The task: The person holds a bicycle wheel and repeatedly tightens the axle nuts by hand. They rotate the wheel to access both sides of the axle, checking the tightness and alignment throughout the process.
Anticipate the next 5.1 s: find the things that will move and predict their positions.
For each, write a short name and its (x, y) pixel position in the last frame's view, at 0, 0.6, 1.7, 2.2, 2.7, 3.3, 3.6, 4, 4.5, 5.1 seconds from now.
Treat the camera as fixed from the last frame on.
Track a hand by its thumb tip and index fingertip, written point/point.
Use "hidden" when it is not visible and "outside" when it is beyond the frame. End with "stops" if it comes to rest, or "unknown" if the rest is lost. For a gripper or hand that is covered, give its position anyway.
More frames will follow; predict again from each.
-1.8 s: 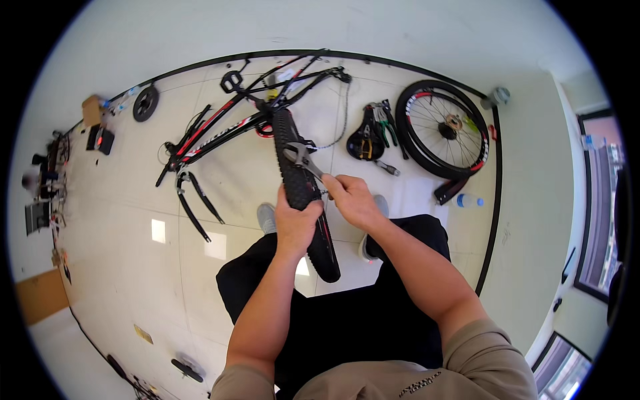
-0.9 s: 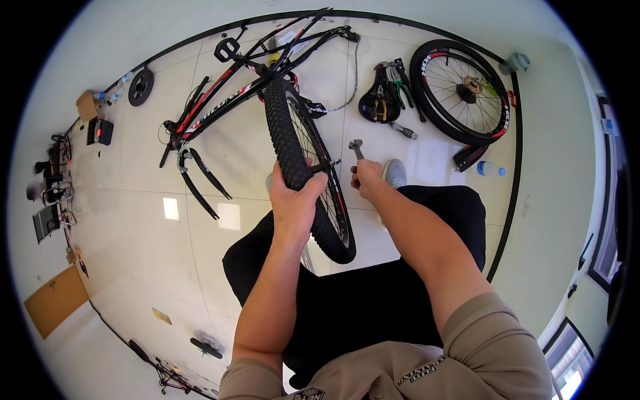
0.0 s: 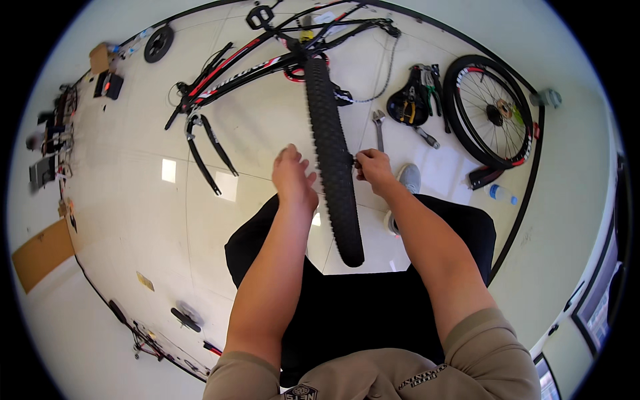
bicycle front wheel with black knobby tire: (334, 162) (364, 168) (341, 177) (346, 178) (359, 167) (362, 167) (363, 171) (366, 165) (374, 160) (363, 164)
left hand: (293, 147)/(298, 148) (333, 170)/(335, 174) (317, 175)/(321, 180) (322, 178)/(334, 179) (329, 182)/(331, 182) (334, 178)/(337, 183) (342, 185)/(338, 191) (335, 194)/(332, 195) (339, 176)/(343, 176) (334, 178)/(335, 174)
right hand: (358, 155)/(356, 156) (375, 161)/(370, 164) (369, 160)/(365, 166) (371, 163)/(368, 166) (368, 156)/(366, 161) (370, 153)/(370, 160) (373, 156)/(373, 162) (374, 156)/(376, 159) (379, 164)/(380, 164) (371, 159)/(369, 162)

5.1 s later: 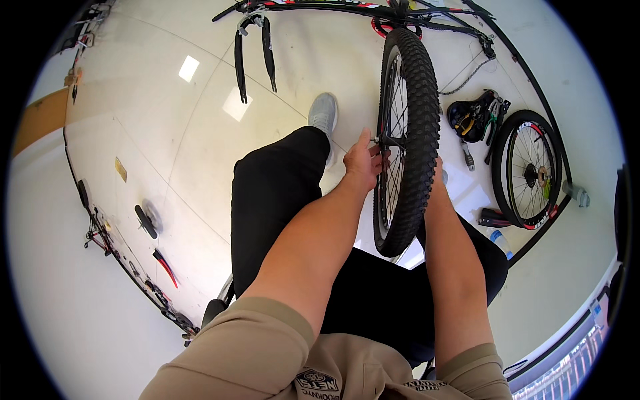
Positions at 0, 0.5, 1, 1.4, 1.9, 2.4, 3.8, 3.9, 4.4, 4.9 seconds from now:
bicycle front wheel with black knobby tire: (405, 143) (405, 146) (390, 140) (403, 87) (393, 51) (432, 65) (405, 74) (400, 73) (405, 68) (401, 83)
left hand: (372, 142)/(373, 138) (371, 138)/(368, 139) (366, 131)/(369, 138) (385, 74)/(386, 82) (414, 52)/(411, 56) (436, 66)/(433, 64) (431, 48)/(418, 62) (427, 46)/(415, 65) (425, 62)/(420, 68) (424, 60)/(409, 75)
right hand: (415, 143)/(410, 144) (418, 145)/(414, 147) (410, 134)/(409, 139) (441, 88)/(436, 95) (476, 88)/(470, 92) (488, 91)/(483, 96) (479, 87)/(468, 89) (476, 86)/(466, 89) (478, 91)/(468, 95) (467, 93)/(459, 98)

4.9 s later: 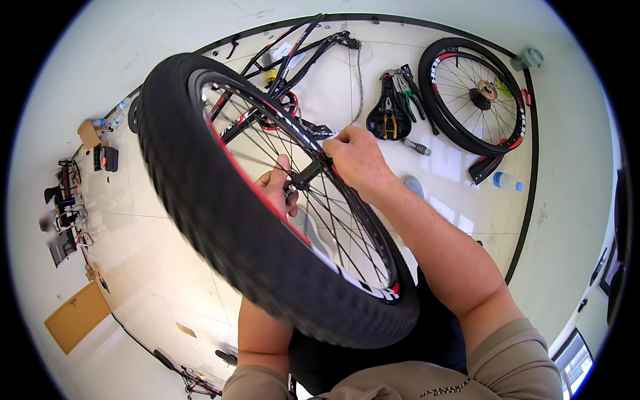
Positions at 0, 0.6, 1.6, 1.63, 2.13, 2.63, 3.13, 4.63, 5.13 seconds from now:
bicycle front wheel with black knobby tire: (283, 195) (274, 201) (281, 193) (281, 193) (278, 197) (280, 196) (274, 197) (301, 181) (281, 193)
left hand: (282, 159)/(284, 181) (269, 161)/(278, 182) (285, 189)/(285, 177) (286, 189)/(286, 177) (294, 190)/(288, 178) (295, 183)/(288, 181) (260, 161)/(281, 177) (267, 161)/(276, 171) (257, 162)/(279, 189)

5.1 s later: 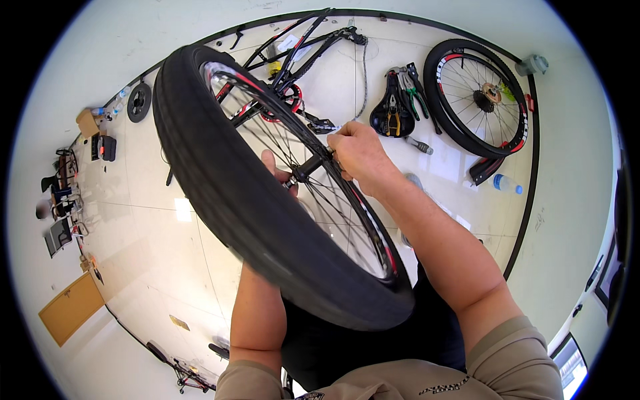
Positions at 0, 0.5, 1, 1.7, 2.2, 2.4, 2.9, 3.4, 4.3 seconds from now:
bicycle front wheel with black knobby tire: (286, 184) (285, 186) (278, 189) (275, 184) (277, 177) (284, 176) (352, 136) (359, 136) (362, 135)
left hand: (263, 151)/(284, 180) (263, 150)/(287, 178) (261, 150)/(285, 177) (268, 157)/(282, 170) (278, 169)/(281, 168) (281, 168)/(281, 169) (294, 160)/(297, 165) (295, 158)/(301, 162) (298, 164)/(302, 164)
right hand: (332, 138)/(334, 144) (332, 141)/(336, 145) (335, 142)/(333, 147) (339, 136)/(335, 144) (338, 140)/(339, 144) (338, 141)/(340, 145) (348, 130)/(351, 136) (349, 132)/(354, 140) (352, 133)/(358, 141)

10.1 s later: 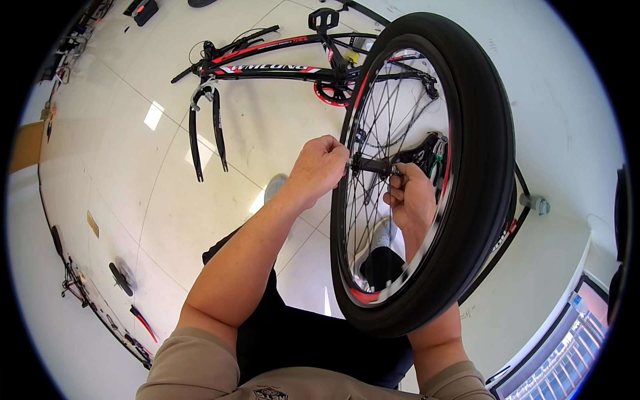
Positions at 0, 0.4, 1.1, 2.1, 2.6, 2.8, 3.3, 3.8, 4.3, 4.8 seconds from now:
left hand: (342, 153)/(346, 160) (343, 156)/(344, 161) (345, 157)/(344, 161) (346, 146)/(346, 160) (349, 144)/(346, 161) (348, 143)/(346, 161) (350, 143)/(346, 161) (350, 143)/(346, 161) (349, 138)/(349, 160) (348, 133)/(350, 158)

